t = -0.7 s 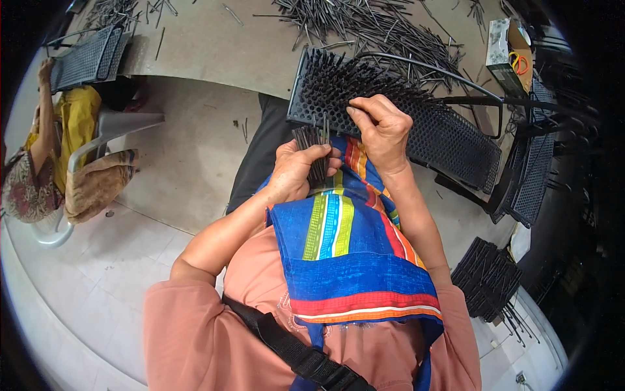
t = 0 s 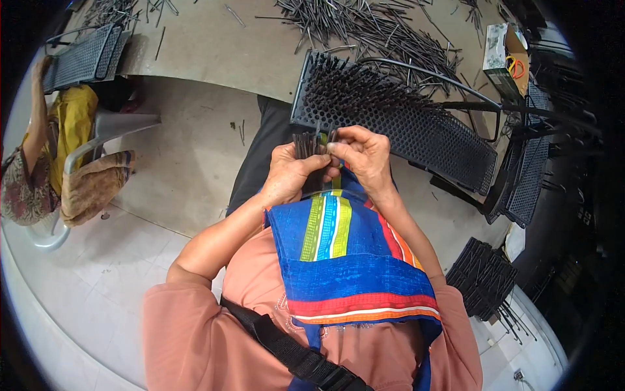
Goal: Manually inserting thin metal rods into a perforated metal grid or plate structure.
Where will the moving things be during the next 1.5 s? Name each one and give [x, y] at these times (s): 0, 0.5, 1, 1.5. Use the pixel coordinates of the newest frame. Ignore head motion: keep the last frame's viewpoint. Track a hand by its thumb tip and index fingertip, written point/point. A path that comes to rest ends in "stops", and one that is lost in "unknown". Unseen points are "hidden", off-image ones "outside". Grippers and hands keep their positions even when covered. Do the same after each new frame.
bundle of thin dark metal rods: [308, 158] [295, 160] stops
thin dark metal rod: [332, 139] [358, 117] [359, 117] [361, 121]
left hand: [327, 156]/[329, 152] [311, 154]/[313, 152] stops
right hand: [331, 149]/[334, 141] [358, 120]/[365, 116] [357, 118]/[363, 118] [359, 122]/[361, 120]

